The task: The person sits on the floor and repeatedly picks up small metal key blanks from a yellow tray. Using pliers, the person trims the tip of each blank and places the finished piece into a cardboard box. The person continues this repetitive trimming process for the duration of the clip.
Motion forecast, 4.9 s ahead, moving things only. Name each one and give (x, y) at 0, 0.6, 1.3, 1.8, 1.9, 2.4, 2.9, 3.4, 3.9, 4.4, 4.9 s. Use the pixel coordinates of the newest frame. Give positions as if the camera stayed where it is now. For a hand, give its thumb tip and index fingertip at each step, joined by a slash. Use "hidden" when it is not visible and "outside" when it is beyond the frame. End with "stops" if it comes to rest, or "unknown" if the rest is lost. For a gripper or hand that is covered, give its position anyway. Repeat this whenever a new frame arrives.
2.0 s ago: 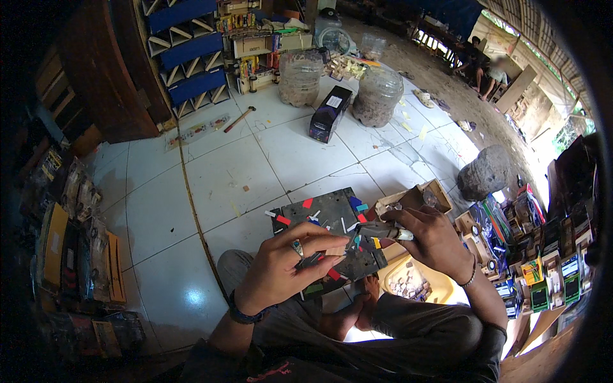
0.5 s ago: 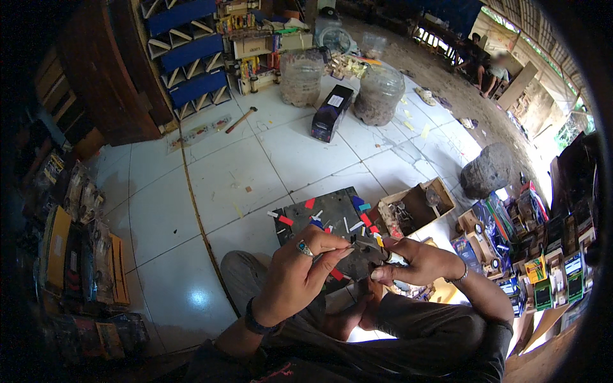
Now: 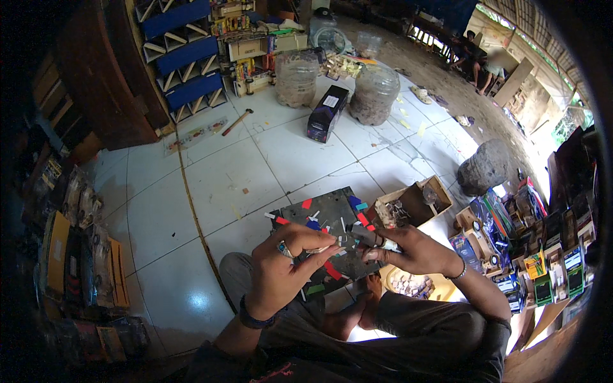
metal pliers with taped handles: (374, 239) (370, 225) (454, 214) (427, 281) (426, 282) (423, 283) (413, 280) (410, 280) (414, 277) (406, 280) (403, 283)
small square blank with metal pin: (324, 249) (346, 250) hidden hidden hidden hidden hidden hidden hidden hidden hidden
left hand: (333, 249)/(329, 238) (348, 263)/(350, 239) (336, 276)/(339, 245) (328, 287)/(335, 260) (327, 288)/(334, 261) (332, 291)/(338, 264) (332, 290)/(337, 264) unknown
right hand: (372, 259)/(369, 242) (364, 246)/(362, 235) (453, 217)/(460, 220) (420, 290)/(425, 295) (415, 291)/(420, 296) (410, 291)/(415, 295) (400, 286)/(406, 290) stops

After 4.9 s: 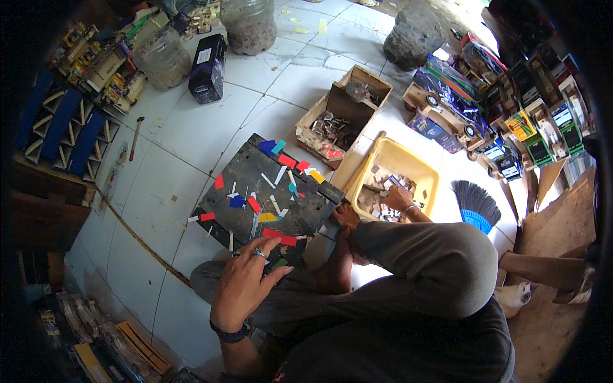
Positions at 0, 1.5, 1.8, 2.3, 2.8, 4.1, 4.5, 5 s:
metal pliers with taped handles: (380, 192) (396, 146) (383, 151) (278, 196) (294, 181) (297, 187) stops
small square blank with metal pin: hidden hidden hidden (279, 209) (236, 208) (248, 266) (249, 265) (249, 260)
left hand: (289, 268)/(277, 238) (298, 266)/(287, 237) (312, 262)/(305, 230) (278, 213)/(279, 203) (235, 211)/(236, 198) (246, 279)/(236, 244) (246, 278)/(237, 242) (254, 273)/(228, 239)
right hand: (380, 201)/(389, 200) (396, 166)/(398, 164) (384, 176)/(384, 171) (298, 218)/(302, 206) (286, 196)/(301, 193) (315, 195)/(280, 163) (315, 194)/(284, 160) (313, 198)/(296, 165)

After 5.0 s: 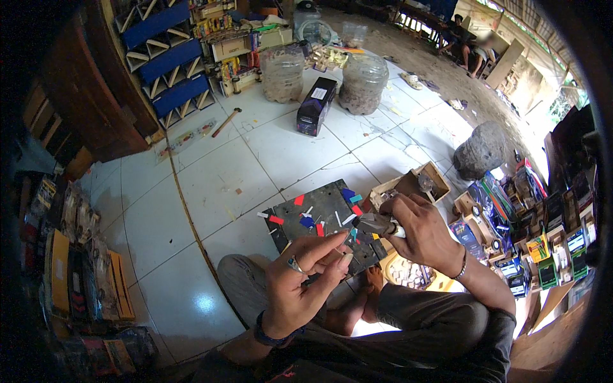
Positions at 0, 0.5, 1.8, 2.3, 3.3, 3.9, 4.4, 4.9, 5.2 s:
left hand: (339, 263)/(339, 231) (335, 258)/(341, 238) (327, 252)/(328, 230) (328, 252)/(336, 232) (329, 253)/(336, 230) (343, 261)/(338, 227) stops
right hand: (386, 238)/(388, 211) (381, 244)/(383, 215) (386, 237)/(379, 206) (389, 237)/(382, 206) (391, 235)/(386, 206) (387, 237)/(375, 208) (388, 236)/(375, 206) (387, 239)/(377, 207) (388, 242)/(378, 210)

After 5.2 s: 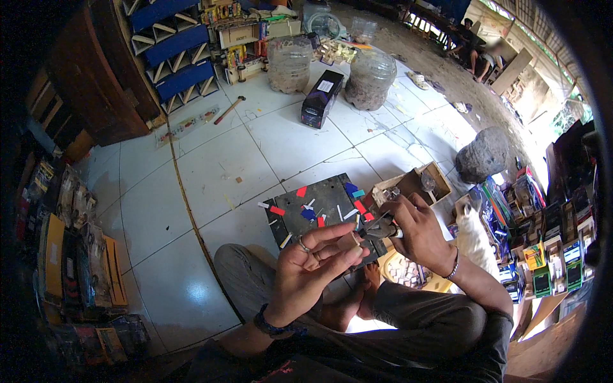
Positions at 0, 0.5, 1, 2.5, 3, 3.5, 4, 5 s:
metal pliers with taped handles: (383, 230) (382, 233) (384, 250) (388, 223) (386, 223) (380, 227) (376, 231) (374, 242)
small square blank with metal pin: (350, 241) (348, 245) (352, 253) (339, 241) (340, 241) (342, 239) (337, 231) (343, 239)
left hand: (351, 257)/(349, 223) (348, 255)/(344, 226) (348, 265)/(354, 237) (342, 251)/(347, 229) (345, 249)/(351, 227) (346, 246)/(347, 227) (338, 240)/(342, 230) (339, 246)/(346, 234)
right hand: (391, 239)/(384, 206) (387, 246)/(384, 213) (382, 269)/(381, 244) (394, 233)/(390, 206) (395, 235)/(392, 208) (391, 235)/(391, 213) (378, 244)/(385, 227) (375, 263)/(372, 247)

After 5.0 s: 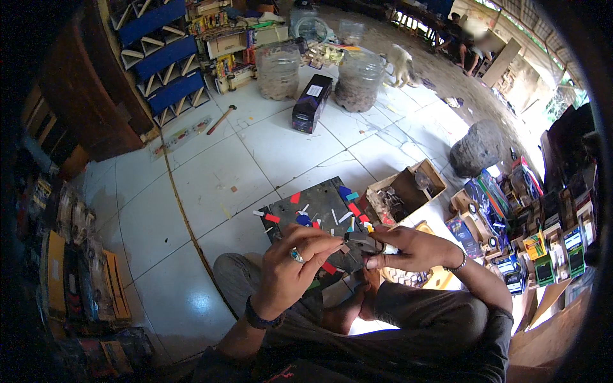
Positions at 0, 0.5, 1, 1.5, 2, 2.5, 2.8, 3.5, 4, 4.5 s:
metal pliers with taped handles: (369, 244) (372, 225) (423, 168) (448, 197) (429, 222) (380, 207) (354, 219) (372, 229) (375, 231) (377, 230)
small square blank with metal pin: (345, 249) (345, 249) (345, 249) (345, 249) (342, 243) (338, 237) (330, 229) (344, 245) stops
left hand: (332, 250)/(338, 238) (338, 255)/(336, 239) (344, 265)/(346, 232) (293, 260)/(288, 234) (336, 263)/(349, 251) (338, 241)/(339, 226) (325, 233)/(327, 216) (341, 257)/(337, 233) (350, 262)/(345, 234) (350, 258)/(346, 231)
right hand: (370, 265)/(367, 249) (362, 254)/(359, 239) (413, 180)/(418, 178) (441, 199)/(450, 201) (425, 234)/(432, 235) (379, 213)/(373, 195) (376, 222)/(365, 200) (383, 229)/(374, 205) (387, 231)/(377, 205) (389, 232)/(378, 207)

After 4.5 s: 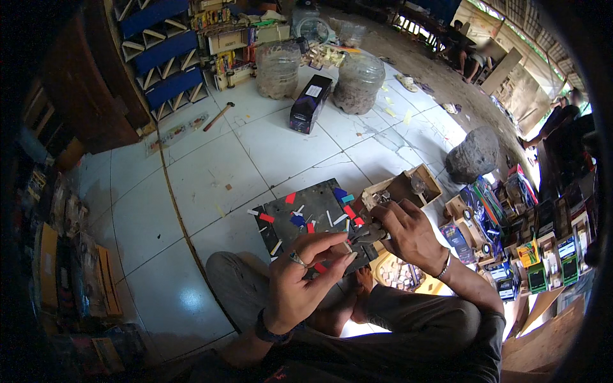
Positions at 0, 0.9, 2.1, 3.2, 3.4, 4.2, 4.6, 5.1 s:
metal pliers with taped handles: (373, 234) (373, 233) (373, 252) (380, 233) (380, 231) (375, 231) stops
left hand: (346, 261)/(342, 234) (345, 260)/(342, 231) (339, 264)/(346, 240) (337, 262)/(340, 246) stops
right hand: (385, 236)/(374, 210) (379, 241)/(376, 215) (375, 267)/(368, 241) (378, 247)/(375, 218) (378, 246)/(377, 218) (376, 245)/(376, 215) (376, 244)/(377, 213) (378, 242)/(376, 209)

